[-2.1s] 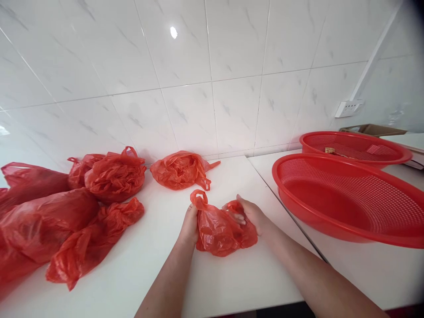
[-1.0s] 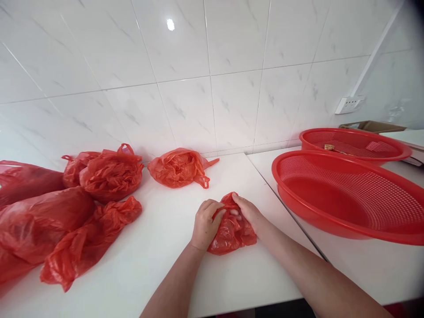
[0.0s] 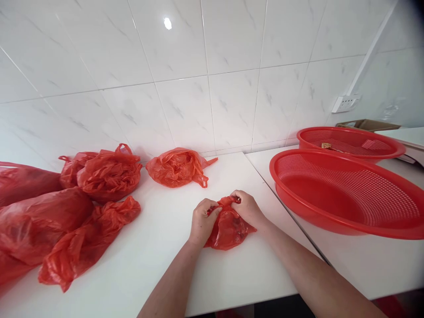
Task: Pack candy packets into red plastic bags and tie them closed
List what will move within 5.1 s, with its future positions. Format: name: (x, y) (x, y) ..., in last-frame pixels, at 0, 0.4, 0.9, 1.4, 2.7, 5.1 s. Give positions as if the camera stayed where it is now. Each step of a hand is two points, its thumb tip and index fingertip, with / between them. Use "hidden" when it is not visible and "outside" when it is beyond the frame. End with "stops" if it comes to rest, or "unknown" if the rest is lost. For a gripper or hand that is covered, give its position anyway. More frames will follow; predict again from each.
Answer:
small filled red plastic bag: (229, 227) (229, 225) (227, 212) (221, 202) (120, 247) hidden
left hand: (218, 208)/(219, 210) (216, 209)/(220, 209) (203, 202)/(206, 203) (187, 198)/(189, 198) (116, 237)/(79, 225) unknown
right hand: (233, 205)/(228, 201) (234, 199)/(227, 194) (248, 186)/(251, 182) (252, 185)/(257, 183) (231, 197)/(229, 198) unknown

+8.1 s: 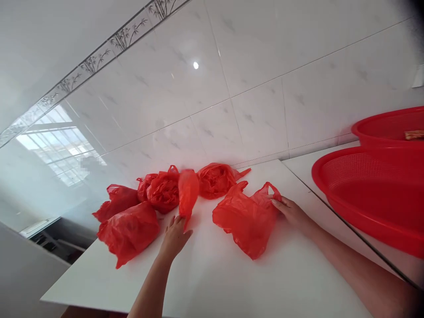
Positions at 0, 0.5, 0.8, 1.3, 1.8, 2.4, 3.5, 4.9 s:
red plastic bag with handles: (246, 217) (245, 227) (242, 215) (235, 209) (243, 202) (255, 199) (253, 201) (260, 215)
empty crumpled red plastic bag: (188, 194) (191, 210) stops
left hand: (188, 229)/(188, 218) (242, 208)/(232, 202) (236, 210)/(229, 202) (213, 207)/(211, 211) (233, 208)/(234, 204) (228, 206)/(230, 207) (217, 208)/(217, 211) (265, 229)/(255, 208)
right hand: (271, 199)/(265, 197) (265, 216)/(257, 205) (265, 212)/(259, 212) (279, 197)/(279, 203) (266, 201)/(272, 191) (279, 198)/(278, 192) (289, 195)/(289, 191) (282, 196)/(288, 183)

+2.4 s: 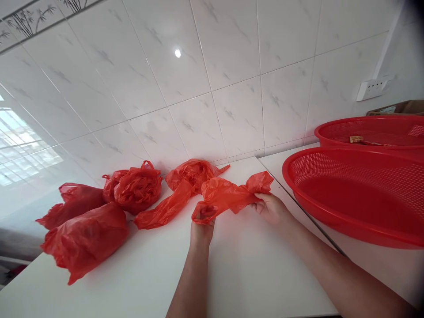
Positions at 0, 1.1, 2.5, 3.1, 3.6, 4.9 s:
red plastic bag with handles: (231, 196) (229, 198) (235, 212) (238, 218) (242, 221) (240, 223)
left hand: (204, 204)/(206, 205) (193, 206)/(193, 210) (239, 225)/(231, 205) (232, 221)/(222, 208) (244, 224)/(243, 214) (242, 236)/(236, 216)
right hand: (253, 194)/(252, 188) (262, 191)/(262, 188) (255, 193)/(261, 180) (249, 226)/(249, 203) (249, 235)/(245, 205) (242, 210)/(239, 204)

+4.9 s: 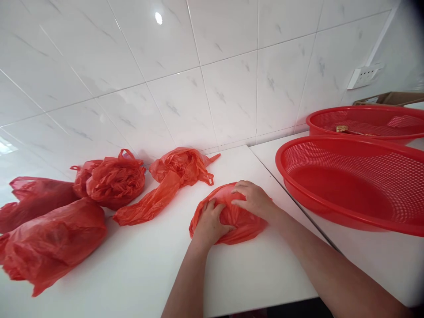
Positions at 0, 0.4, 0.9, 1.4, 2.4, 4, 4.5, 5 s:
red plastic bag with handles: (231, 215) (228, 211) (226, 212) (228, 209) (230, 198) (235, 200) stops
red plastic basket with sticker: (352, 183) (352, 183) (352, 183) (352, 183) (352, 183) hidden (359, 220) (359, 220)
left hand: (232, 227)/(227, 207) (223, 209)/(223, 199) (203, 204)/(202, 201) (199, 197)/(197, 197) (228, 211)/(226, 209) (200, 201)/(197, 198) (189, 202)/(189, 199) (167, 209)/(153, 199)
right hand: (233, 202)/(230, 196) (237, 221)/(230, 197) (239, 210)/(228, 196) (224, 227)/(221, 211) (231, 198)/(227, 196) unknown

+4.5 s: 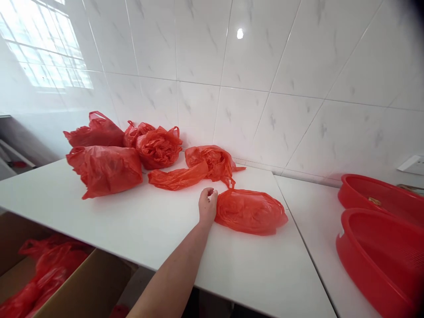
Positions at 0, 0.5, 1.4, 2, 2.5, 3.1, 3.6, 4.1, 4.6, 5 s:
red plastic bag with handles: (250, 212) (250, 212) (241, 197) (246, 205) (252, 205) (242, 215) (241, 211) (242, 213) (243, 209) (242, 208)
red perforated plastic basket: (384, 200) (384, 200) (384, 200) (384, 200) (384, 200) (384, 200) (384, 200) (384, 200) (384, 200) (333, 192)
left hand: (215, 192)/(214, 190) (191, 189)/(185, 175) (199, 191)/(190, 178) (220, 201)/(218, 189) (221, 195)/(222, 188) (232, 227)/(233, 202) (232, 204)/(237, 204) (236, 221)/(239, 212) (225, 195)/(220, 184) (220, 193)/(217, 194)

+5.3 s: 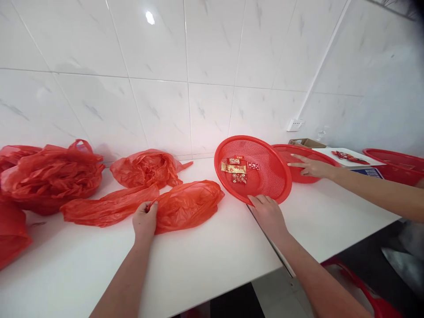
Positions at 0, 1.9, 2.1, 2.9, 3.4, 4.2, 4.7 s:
red plastic bag with handles: (187, 206) (192, 212) (191, 212) (192, 212) stops
red perforated plastic basket: (253, 170) (292, 221) stops
bunch of red and gold candy packets: (237, 170) hidden hidden (268, 187) (187, 208) (192, 210) (188, 210)
left hand: (158, 202)/(157, 207) (164, 203)/(165, 205) stops

